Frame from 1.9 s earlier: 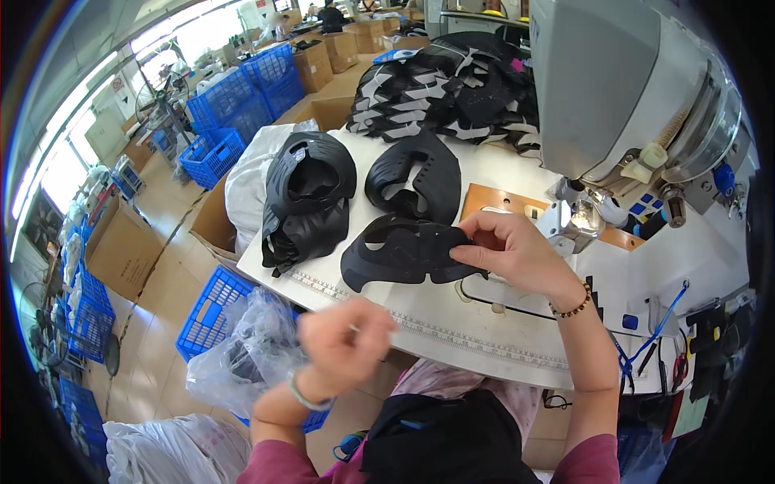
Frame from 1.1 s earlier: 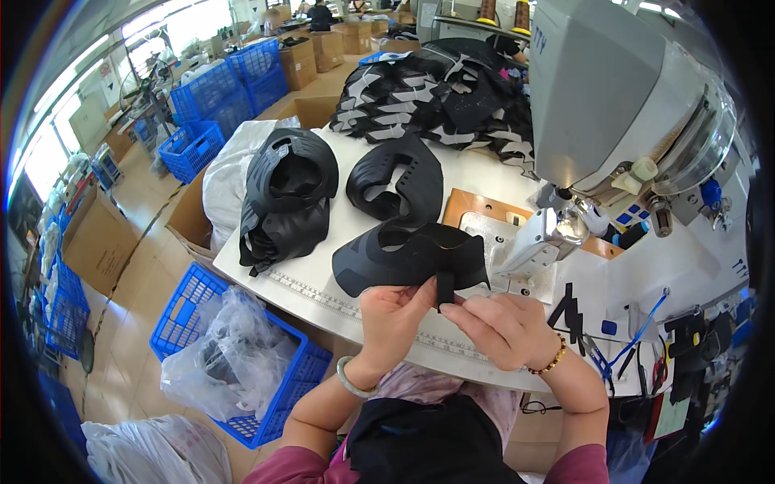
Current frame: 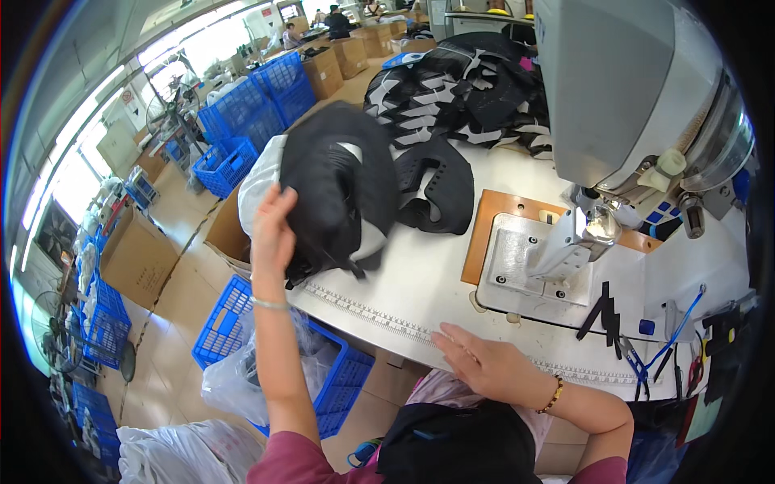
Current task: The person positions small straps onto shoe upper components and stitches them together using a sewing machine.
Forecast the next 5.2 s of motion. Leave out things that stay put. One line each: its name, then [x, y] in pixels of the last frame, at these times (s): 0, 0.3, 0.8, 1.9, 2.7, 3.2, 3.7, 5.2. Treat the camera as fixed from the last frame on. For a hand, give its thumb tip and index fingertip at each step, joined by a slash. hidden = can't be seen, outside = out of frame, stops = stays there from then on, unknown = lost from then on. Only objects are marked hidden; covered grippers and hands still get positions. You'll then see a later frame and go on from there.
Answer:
black shoe upper: [339, 188] [318, 183] stops
black shoe upper: [434, 186] [434, 186] [428, 185] [536, 254] [539, 247] stops
small black strap: [605, 305] [605, 305] [605, 305] [605, 305] [605, 305] [600, 303] [590, 300] [571, 310]
left hand: [293, 192]/[293, 178] [265, 195]/[252, 193] [456, 205]/[430, 188] [564, 213]/[542, 238] [523, 204]/[516, 210] [550, 352]/[549, 348] [571, 313]/[598, 296] [565, 311]/[568, 306]
right hand: [462, 366]/[440, 338] [479, 343]/[465, 322] [488, 337]/[479, 321] [568, 273]/[562, 275] [626, 295]/[628, 292] [601, 290]/[606, 289] [611, 321]/[608, 316] [568, 326]/[583, 308]

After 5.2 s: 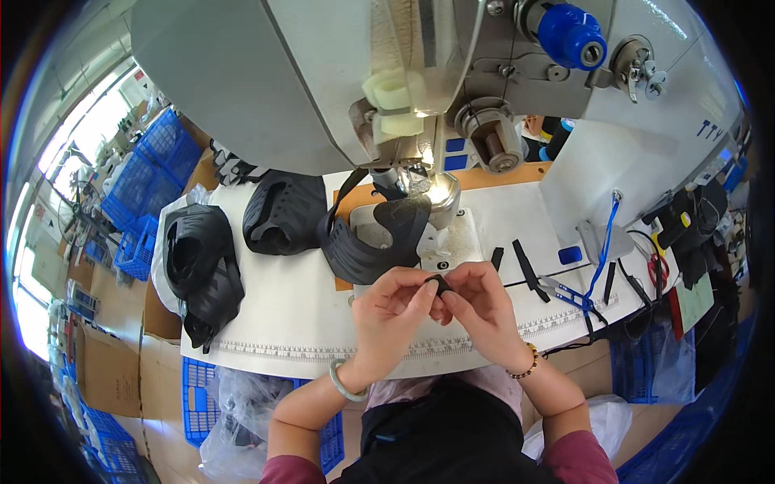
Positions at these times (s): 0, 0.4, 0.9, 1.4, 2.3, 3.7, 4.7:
small black strap: [440, 284] [439, 290] [432, 295] [415, 257] [382, 187] [390, 193] [390, 194]
left hand: [430, 289]/[433, 282] [420, 294]/[421, 292] [415, 301]/[414, 299] [376, 266]/[381, 263] [390, 199]/[388, 211] [394, 204]/[396, 204] [398, 197]/[398, 198]
right hand: [442, 303]/[453, 277] [449, 308]/[441, 274] [444, 307]/[443, 279] [446, 276]/[451, 243] [413, 248]/[421, 212] [416, 252]/[417, 210] [426, 222]/[424, 199]

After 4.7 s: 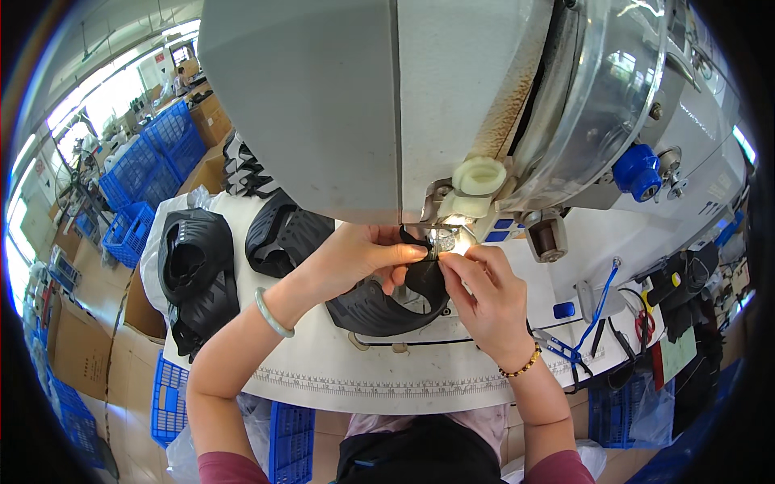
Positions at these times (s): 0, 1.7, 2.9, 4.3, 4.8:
black shoe upper: [390, 293] [395, 295] [314, 350] [310, 340] [191, 244]
left hand: [424, 249]/[422, 248] [416, 242]/[416, 247] [304, 359]/[309, 330] [333, 379]/[335, 358] [149, 257]/[150, 241]
right hand: [445, 274]/[449, 254] [440, 305]/[458, 285] [341, 353]/[336, 335] [361, 392]/[354, 365] [366, 387]/[346, 367]

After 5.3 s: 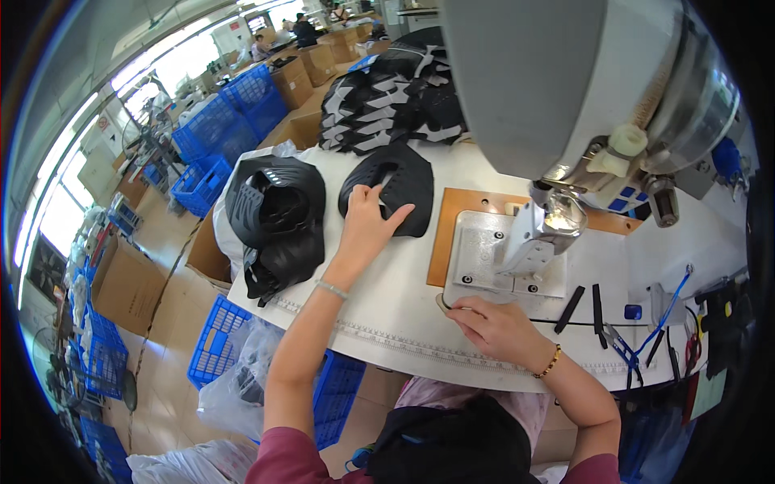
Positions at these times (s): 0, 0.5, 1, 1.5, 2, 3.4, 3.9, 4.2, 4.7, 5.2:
black shoe upper: [390, 190] [387, 182] [453, 273] [504, 250] [499, 247] [487, 247] stops
small black strap: [601, 328] [601, 328] [601, 328] [601, 328] [601, 328] [575, 341] [559, 335] [561, 340] [582, 318] [581, 297]
left hand: [402, 209]/[380, 193] [395, 192]/[384, 190] [422, 257]/[454, 237] [517, 188]/[514, 204] [506, 188]/[501, 202] [536, 333]/[532, 322] [546, 332]/[539, 323] [553, 325]/[557, 317] [563, 323]/[565, 316] [565, 307]/[578, 298]
right hand: [466, 328]/[456, 315] [465, 334]/[458, 324] [460, 359]/[440, 341] [548, 254]/[540, 251] [545, 260]/[541, 261] [584, 315]/[588, 318] [565, 348]/[575, 343] [562, 348]/[570, 345] [618, 334]/[618, 331] [584, 317]/[580, 314]

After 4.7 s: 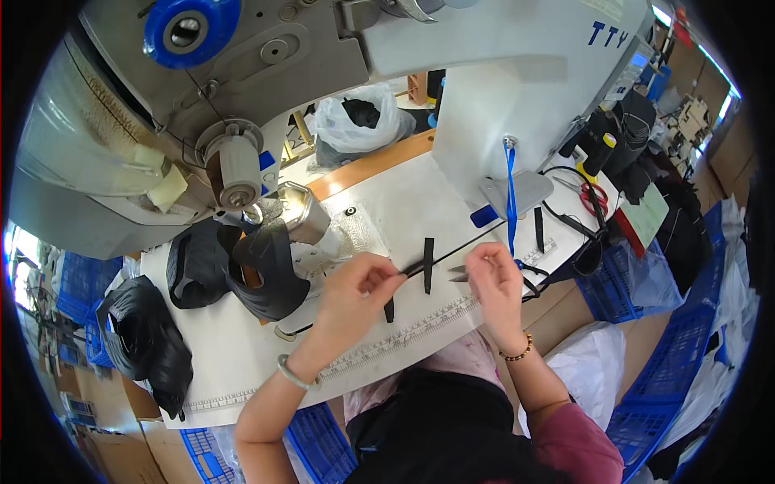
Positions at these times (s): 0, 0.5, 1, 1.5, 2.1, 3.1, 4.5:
small black strap: [417, 269] [380, 263] [373, 288] [359, 288] [346, 303] [330, 313] [292, 305]
left hand: [397, 287]/[395, 279] [367, 285]/[370, 270] [370, 295]/[372, 273] [361, 299]/[358, 283] [340, 310]/[344, 304] [327, 323]/[329, 309] [290, 313]/[291, 305]
right hand: [468, 262]/[468, 257] [401, 278]/[398, 276] [387, 289]/[387, 275] [374, 293]/[371, 278] [368, 303]/[365, 273] [364, 316]/[356, 278] [327, 308]/[317, 261]

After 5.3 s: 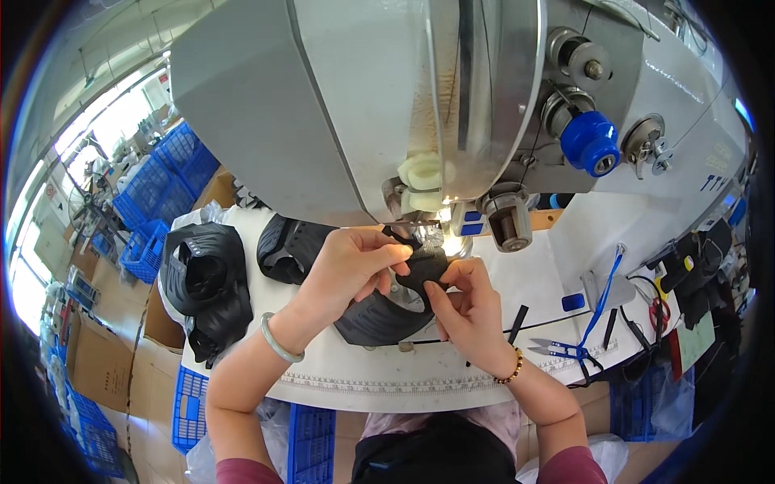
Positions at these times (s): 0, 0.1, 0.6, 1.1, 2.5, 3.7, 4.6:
black shoe upper: [390, 296] [391, 296] [389, 291] [388, 289] [387, 292] [361, 309] [279, 341]
left hand: [405, 248]/[402, 259] [404, 246]/[402, 257] [406, 251]/[401, 259] [408, 251]/[408, 254] [404, 236]/[401, 244] [368, 285]/[359, 290] [310, 354]/[321, 351]
right hand: [430, 290]/[446, 280] [429, 294]/[442, 271] [430, 298]/[436, 255] [429, 298]/[435, 255] [444, 283]/[459, 268] [426, 308]/[432, 292] [302, 338]/[292, 321]

